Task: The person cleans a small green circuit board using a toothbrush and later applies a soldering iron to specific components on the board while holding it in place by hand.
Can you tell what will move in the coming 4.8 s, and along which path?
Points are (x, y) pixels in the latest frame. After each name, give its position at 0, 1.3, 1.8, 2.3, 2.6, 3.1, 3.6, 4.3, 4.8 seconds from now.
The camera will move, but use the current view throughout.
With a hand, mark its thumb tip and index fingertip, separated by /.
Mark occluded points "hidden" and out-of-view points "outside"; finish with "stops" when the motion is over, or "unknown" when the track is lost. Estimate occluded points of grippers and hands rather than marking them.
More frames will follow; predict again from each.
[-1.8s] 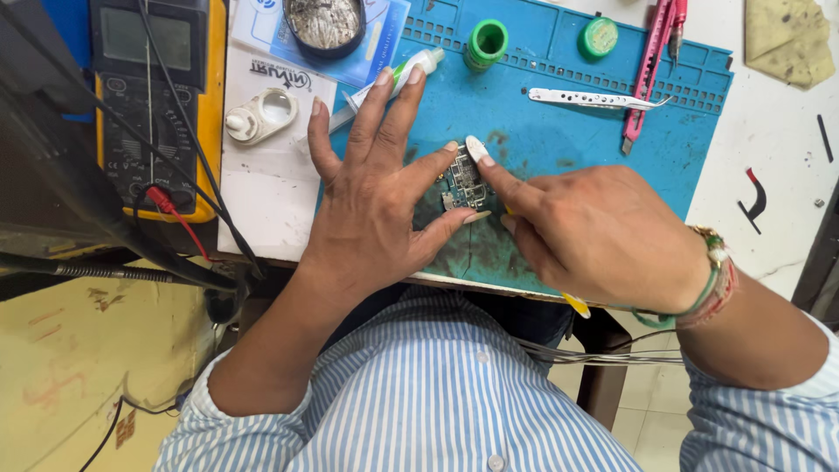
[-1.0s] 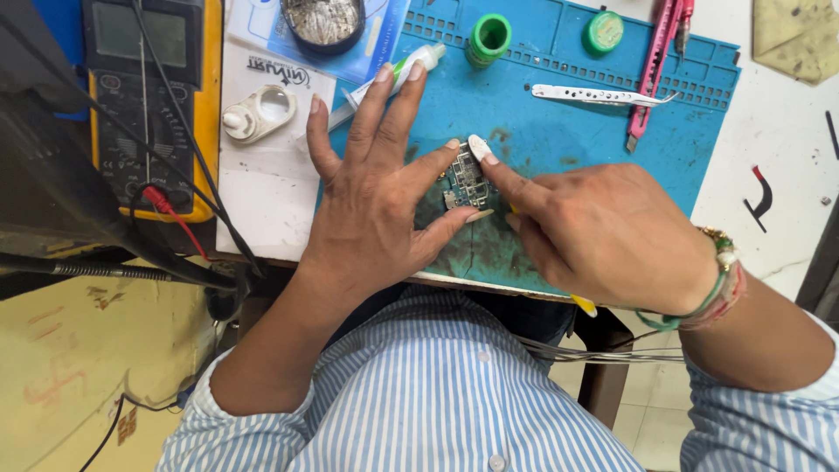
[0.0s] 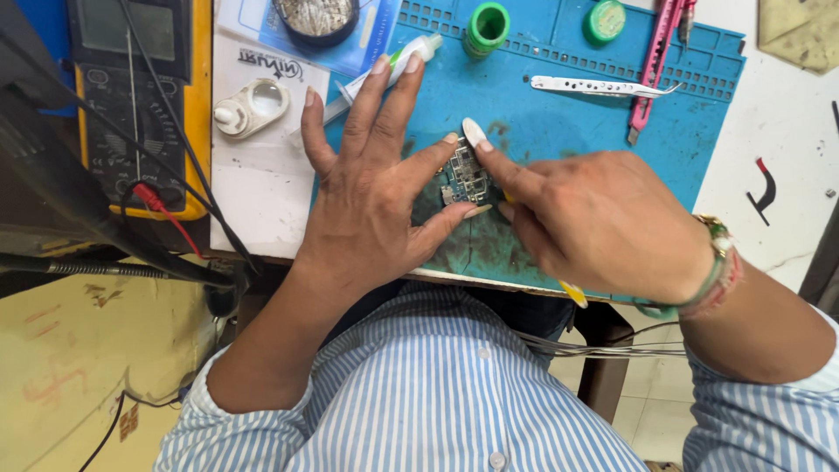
right hand: (524, 220)/(489, 148) (526, 217)/(482, 144) (502, 226)/(474, 152) (504, 214)/(475, 139) (504, 222)/(475, 146) (505, 219)/(472, 140) stops

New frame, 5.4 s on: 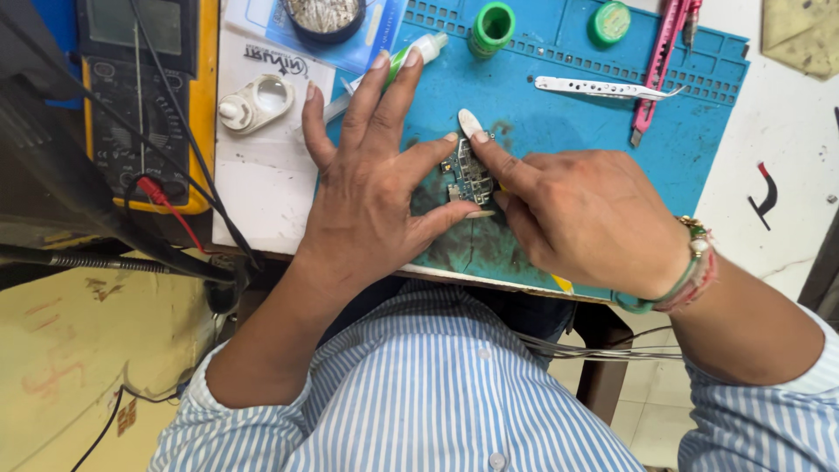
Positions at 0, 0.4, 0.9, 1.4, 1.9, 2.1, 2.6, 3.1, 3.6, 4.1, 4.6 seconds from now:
yellow and white toothbrush: (505, 189) (516, 199) (514, 198) (510, 191) (507, 188) (509, 189) (513, 196) (516, 198) (517, 202) (504, 186) (514, 190)
right hand: (510, 210)/(477, 139) (532, 220)/(488, 148) (528, 221)/(490, 149) (515, 211)/(488, 140) (513, 208)/(483, 134) (515, 209)/(486, 135) (520, 214)/(486, 143) (522, 221)/(485, 145) (525, 223)/(482, 155) (507, 205)/(479, 128) (519, 210)/(489, 134)

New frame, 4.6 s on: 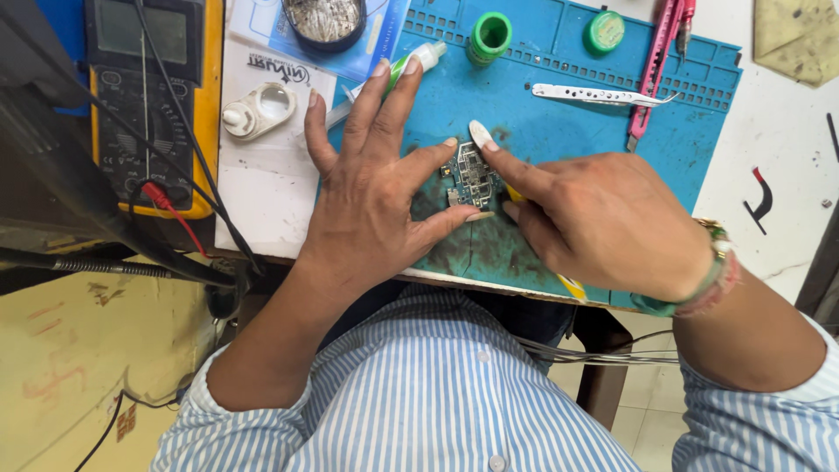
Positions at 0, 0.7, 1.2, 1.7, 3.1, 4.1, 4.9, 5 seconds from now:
left hand: (475, 219)/(448, 154) (475, 219)/(449, 154) (476, 218)/(450, 154) (477, 218)/(451, 154) (473, 218)/(447, 154) (474, 220)/(447, 155) (478, 215)/(432, 152) (458, 214)/(435, 154)
right hand: (520, 215)/(490, 141) (526, 220)/(489, 155) (514, 216)/(479, 147) (504, 216)/(473, 147) (504, 225)/(474, 150) (521, 212)/(484, 139) (518, 201)/(505, 138) (523, 207)/(507, 141)

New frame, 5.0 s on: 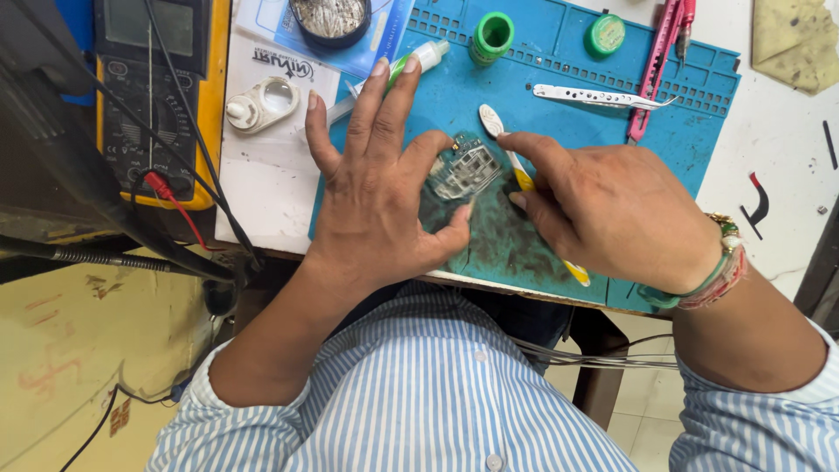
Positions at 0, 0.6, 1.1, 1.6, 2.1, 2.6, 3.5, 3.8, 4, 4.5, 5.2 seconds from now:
yellow and white toothbrush: (528, 187) (517, 220) (513, 224) (507, 208) (540, 167) (537, 153) (537, 161) (534, 165) (539, 155) (546, 159) (539, 158)
white curved tweezers: (603, 97) (603, 97) (603, 97) (603, 97) (603, 97) (608, 79) stops
left hand: (460, 211)/(439, 150) (459, 201)/(442, 142) (458, 202)/(443, 140) (459, 202)/(442, 138) (451, 209)/(456, 135) (454, 209)/(458, 136) (453, 211)/(461, 139) (456, 210)/(461, 138) stops
right hand: (526, 204)/(512, 138) (520, 237)/(491, 164) (517, 243)/(488, 174) (509, 223)/(480, 151) (548, 175)/(544, 157) (545, 159)/(567, 143) (544, 172)/(565, 158) (540, 177)/(560, 163) (541, 164)/(565, 146) (550, 165)/(572, 148) (545, 166)/(565, 154)

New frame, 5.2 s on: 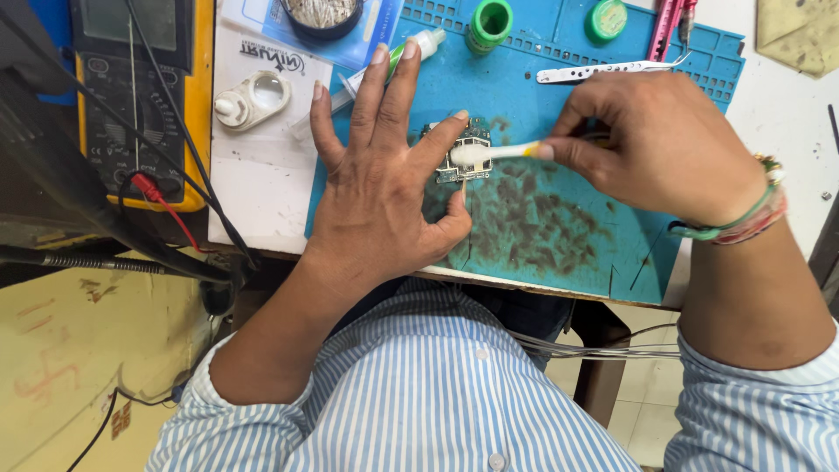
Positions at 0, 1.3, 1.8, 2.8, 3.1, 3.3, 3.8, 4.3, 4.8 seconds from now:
yellow and white toothbrush: (540, 149) (556, 132) (558, 142) (536, 156) (526, 159) (547, 156) (536, 160) (556, 154) (533, 166)
left hand: (457, 202)/(457, 127) (455, 203)/(456, 126) (454, 205)/(454, 128) (454, 203)/(455, 126) (452, 205)/(452, 128) (453, 201)/(454, 126) (439, 204)/(445, 124) (445, 190)/(442, 128) (444, 186)/(446, 136)
right hand: (547, 157)/(566, 145) (555, 134)/(578, 118) (558, 146)/(587, 131) (539, 163)/(564, 148) (528, 167)/(554, 154) (549, 159)/(577, 147) (536, 167)/(565, 149) (559, 161)/(587, 143) (535, 177)/(555, 159)

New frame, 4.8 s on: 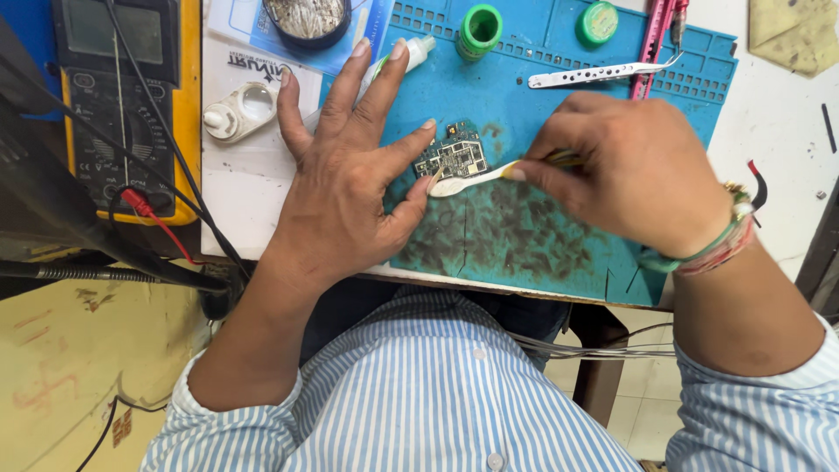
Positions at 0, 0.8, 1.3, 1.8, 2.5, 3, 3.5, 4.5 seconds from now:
yellow and white toothbrush: (519, 168) (544, 157) (523, 165) (544, 152) (530, 149) (543, 141) (518, 157) (514, 163)
left hand: (431, 189)/(432, 139) (431, 182)/(428, 139) (434, 186)/(433, 141) (438, 183)/(434, 143) (435, 183)/(436, 143) (448, 203)/(435, 140) stops
right hand: (521, 179)/(541, 160) (547, 159)/(569, 145) (532, 176)/(551, 158) (548, 156)/(569, 135) (534, 157)/(557, 141) (541, 145)/(567, 131) (523, 166)/(542, 150) (517, 174)/(537, 158)

